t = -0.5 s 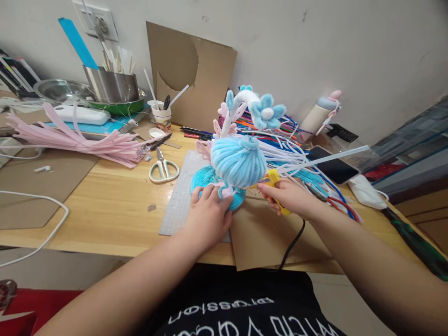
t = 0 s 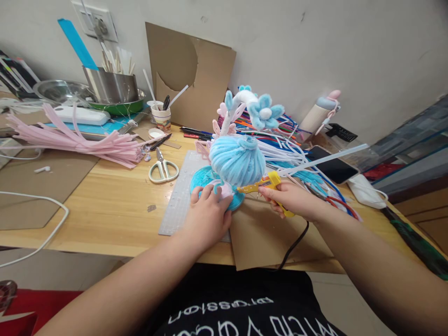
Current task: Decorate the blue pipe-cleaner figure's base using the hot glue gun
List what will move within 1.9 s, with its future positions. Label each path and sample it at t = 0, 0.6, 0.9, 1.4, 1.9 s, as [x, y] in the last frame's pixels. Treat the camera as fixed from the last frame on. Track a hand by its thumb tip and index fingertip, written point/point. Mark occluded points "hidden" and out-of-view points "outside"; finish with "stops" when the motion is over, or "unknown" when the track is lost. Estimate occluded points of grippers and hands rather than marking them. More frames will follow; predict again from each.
right hand: [256, 189]/[268, 200] [266, 187]/[265, 199] [268, 187]/[265, 201] [255, 193]/[258, 201] [267, 180]/[260, 188]

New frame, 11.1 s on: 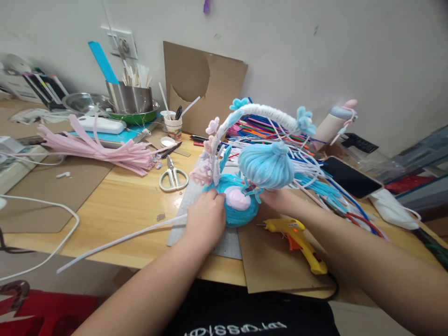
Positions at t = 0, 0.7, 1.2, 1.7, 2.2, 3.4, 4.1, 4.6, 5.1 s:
left hand: [223, 203]/[225, 199] [223, 203]/[225, 201] [220, 201]/[218, 202] [219, 200]/[219, 203] [221, 206]/[227, 208] [220, 208]/[228, 198] [221, 206]/[224, 205] stops

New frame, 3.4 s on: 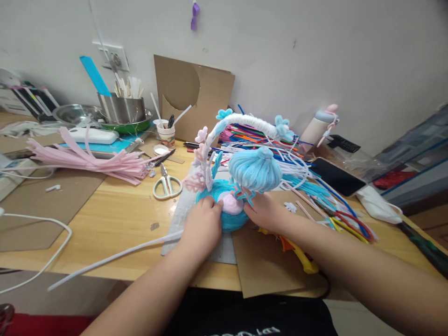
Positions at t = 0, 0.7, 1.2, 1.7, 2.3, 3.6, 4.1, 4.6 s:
long white pipe cleaner: [122, 253] [121, 255] [122, 254] [121, 255] [121, 253] [123, 255] [127, 261] [225, 191]
left hand: [214, 214]/[222, 203] [215, 212]/[218, 210] [216, 213]/[219, 209] [216, 213]/[219, 209] [216, 213]/[219, 211] [215, 212]/[217, 215] [213, 209]/[203, 217] [219, 198]/[216, 205]
right hand: [242, 202]/[233, 194] [235, 206]/[224, 198] [255, 195]/[243, 189] [241, 203]/[233, 197] [236, 206]/[224, 199] [229, 206]/[219, 204] [228, 205]/[221, 204] unknown

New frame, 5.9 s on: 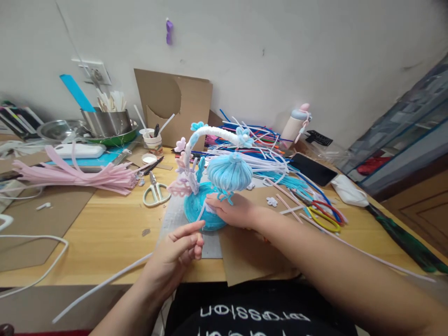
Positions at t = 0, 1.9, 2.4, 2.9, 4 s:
left hand: [202, 236]/[202, 227] [209, 219]/[213, 211] [209, 228]/[211, 213] [211, 229]/[212, 211] [208, 227]/[215, 212]
right hand: [215, 207]/[211, 208] [214, 210]/[209, 210] [228, 205]/[216, 203] [232, 207]/[223, 205] [240, 217]/[223, 211]

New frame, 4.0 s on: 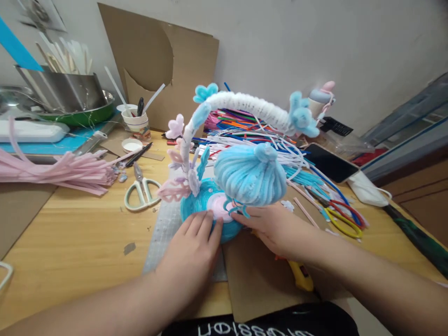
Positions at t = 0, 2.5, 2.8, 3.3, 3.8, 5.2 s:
yellow hot glue gun: [297, 270] [297, 270] [297, 270] [294, 244] [317, 242] [241, 247]
long white pipe cleaner: hidden [180, 275] [173, 284] [169, 287] [173, 288] [175, 289]
left hand: [213, 241]/[222, 220] [193, 222]/[208, 214] [200, 222]/[213, 218] [197, 236]/[208, 240] [197, 233]/[205, 239] [203, 236]/[203, 245]

